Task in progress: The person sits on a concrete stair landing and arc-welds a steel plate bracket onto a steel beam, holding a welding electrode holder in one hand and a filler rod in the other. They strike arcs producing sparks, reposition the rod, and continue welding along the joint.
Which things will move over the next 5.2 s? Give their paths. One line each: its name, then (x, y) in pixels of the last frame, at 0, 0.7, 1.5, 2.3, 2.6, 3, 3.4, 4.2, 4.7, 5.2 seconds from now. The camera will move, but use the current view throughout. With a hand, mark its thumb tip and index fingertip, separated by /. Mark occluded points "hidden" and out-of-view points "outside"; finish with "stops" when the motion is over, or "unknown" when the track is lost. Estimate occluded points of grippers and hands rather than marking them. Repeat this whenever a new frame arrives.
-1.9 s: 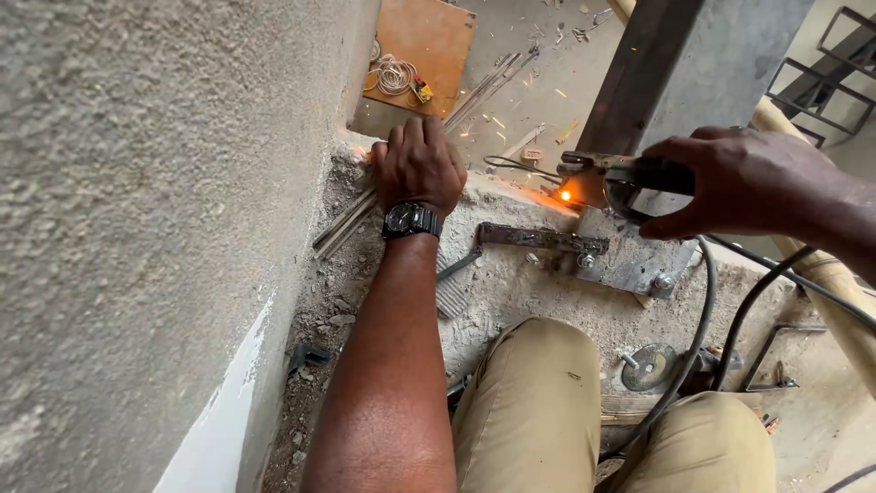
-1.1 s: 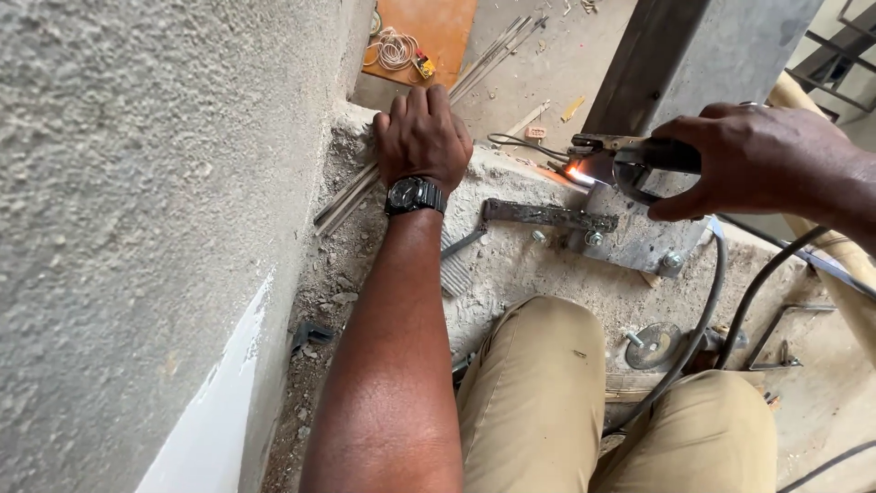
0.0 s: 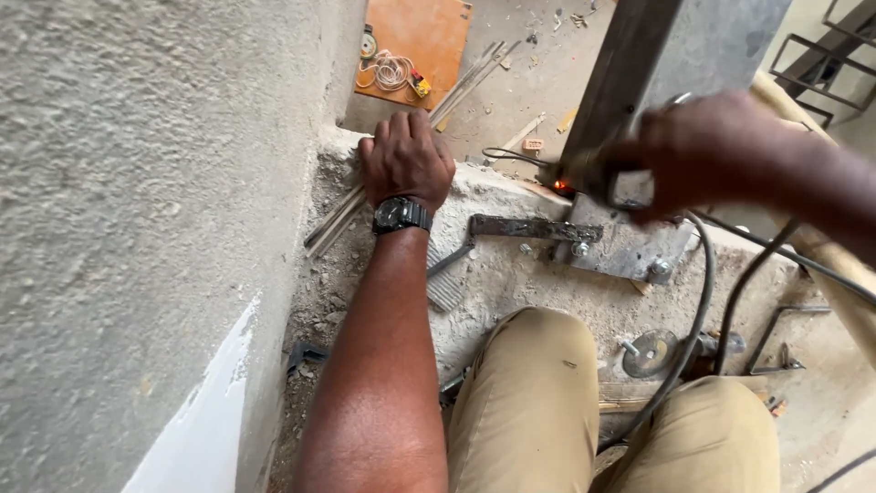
black welding electrode holder with cable: (612, 171) (611, 117) (620, 173) (615, 168) (621, 158) (605, 149) (604, 160) (608, 167) (597, 155) (604, 161)
right hand: (644, 215)/(598, 157) (638, 162)/(637, 99) (635, 237)/(627, 169) (629, 227)/(622, 169) (639, 220)/(632, 164) (625, 213)/(620, 143) (630, 226)/(628, 157) (635, 230)/(627, 164) (624, 222)/(617, 155) (630, 225)/(630, 157)

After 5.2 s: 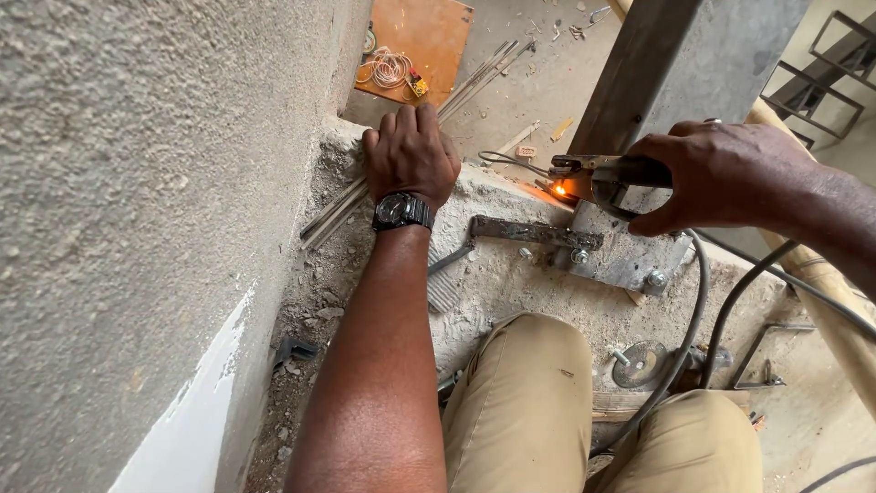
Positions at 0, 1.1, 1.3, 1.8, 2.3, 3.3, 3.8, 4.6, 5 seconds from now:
black welding electrode holder with cable: (612, 170) (622, 172) (623, 171) (629, 167) (608, 166) (611, 176) (599, 160) (601, 132) (603, 164)
right hand: (635, 234)/(637, 167) (641, 232)/(632, 169) (641, 230)/(635, 169) (646, 223)/(645, 161) (629, 229)/(631, 165) (635, 238)/(633, 174) (601, 190)/(631, 180) (622, 193)/(616, 137) (629, 227)/(626, 159)

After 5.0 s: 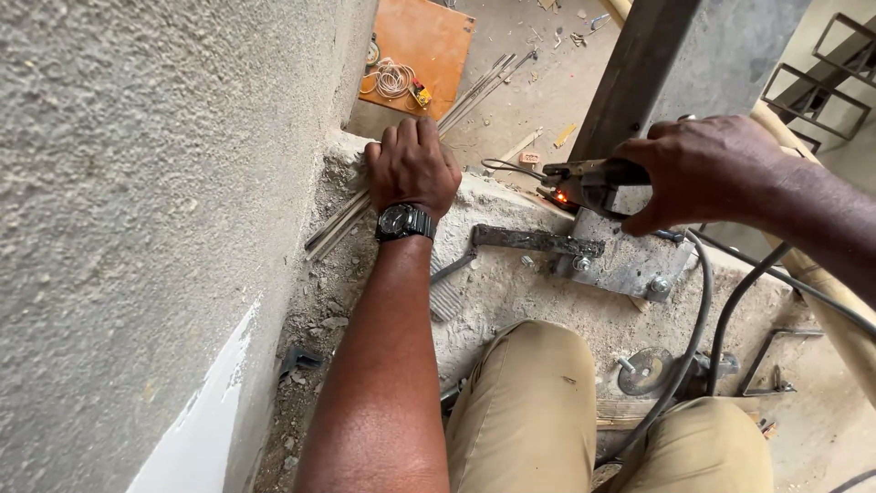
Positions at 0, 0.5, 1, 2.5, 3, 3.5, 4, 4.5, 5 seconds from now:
right hand: (629, 235)/(624, 169) (633, 246)/(634, 173) (636, 245)/(633, 175) (617, 232)/(611, 168) (633, 235)/(627, 175) (636, 237)/(633, 185) (624, 232)/(618, 171) (630, 242)/(633, 192) (631, 239)/(631, 186)

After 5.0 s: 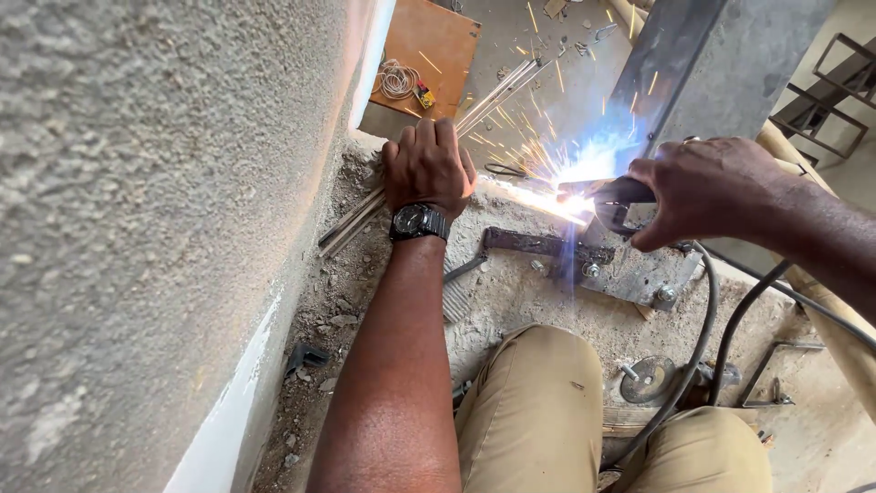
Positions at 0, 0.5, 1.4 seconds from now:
black welding electrode holder with cable: (615, 192) (615, 174) (617, 188)
right hand: (642, 249)/(642, 196) (635, 234)/(632, 169) (641, 248)/(637, 191)

